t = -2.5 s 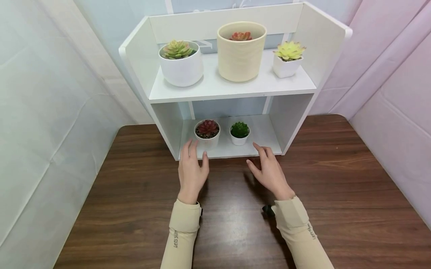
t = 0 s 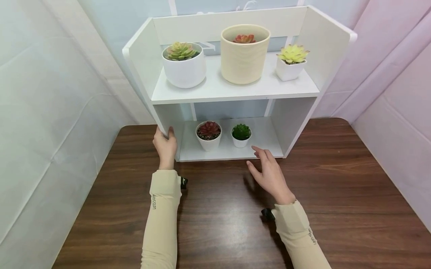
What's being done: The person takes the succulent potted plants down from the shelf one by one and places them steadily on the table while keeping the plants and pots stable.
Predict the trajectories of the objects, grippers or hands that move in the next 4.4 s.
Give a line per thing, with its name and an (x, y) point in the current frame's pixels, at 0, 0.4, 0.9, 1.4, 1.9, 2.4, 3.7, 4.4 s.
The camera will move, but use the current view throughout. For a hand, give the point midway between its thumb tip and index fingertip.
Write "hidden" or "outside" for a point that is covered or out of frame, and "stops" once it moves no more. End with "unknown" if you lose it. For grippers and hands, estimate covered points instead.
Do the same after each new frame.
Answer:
right hand: (254, 155) (253, 149) (252, 144) (247, 140) (241, 127) (229, 113) (202, 82) (201, 69)

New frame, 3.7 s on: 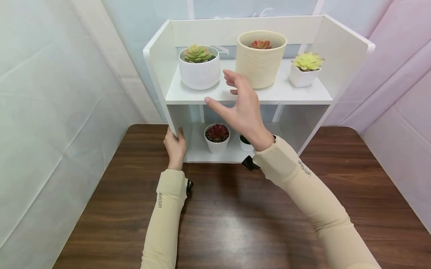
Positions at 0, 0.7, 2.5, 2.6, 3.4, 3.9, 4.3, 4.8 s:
right hand: (218, 84) (217, 71) (207, 61) (207, 61) (206, 60) (206, 61) (208, 61) (209, 64)

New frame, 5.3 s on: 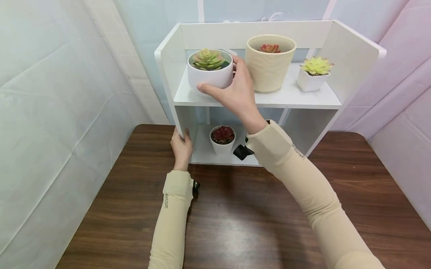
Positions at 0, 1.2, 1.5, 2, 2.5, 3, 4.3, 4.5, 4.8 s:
round white pot with green and pink succulent: (210, 72) (211, 87) (211, 92) (211, 102) (211, 113) (209, 121) (211, 132) (211, 135) (211, 138)
right hand: (217, 68) (218, 84) (218, 90) (218, 101) (218, 112) (215, 120) (218, 133) (218, 136) (219, 139)

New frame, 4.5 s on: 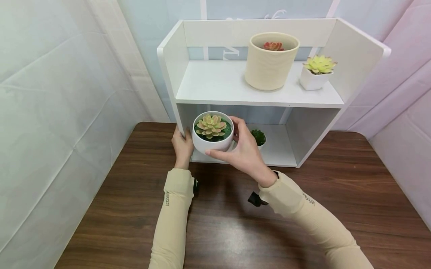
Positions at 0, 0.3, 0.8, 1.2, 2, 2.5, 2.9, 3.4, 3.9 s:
round white pot with green and pink succulent: (213, 133) (213, 136) (214, 141) (217, 144) (221, 151) (221, 158) (219, 162) (216, 166) (214, 169)
right hand: (220, 134) (221, 137) (221, 142) (225, 144) (228, 152) (227, 159) (225, 163) (223, 167) (221, 170)

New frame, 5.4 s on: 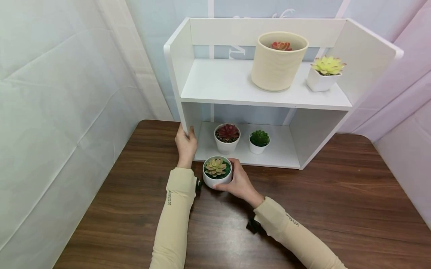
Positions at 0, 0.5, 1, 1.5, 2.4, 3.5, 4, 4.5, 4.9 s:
right hand: (223, 174) (224, 175) (224, 175) (227, 173) (234, 155) (243, 138) (251, 123) (261, 113) (266, 106)

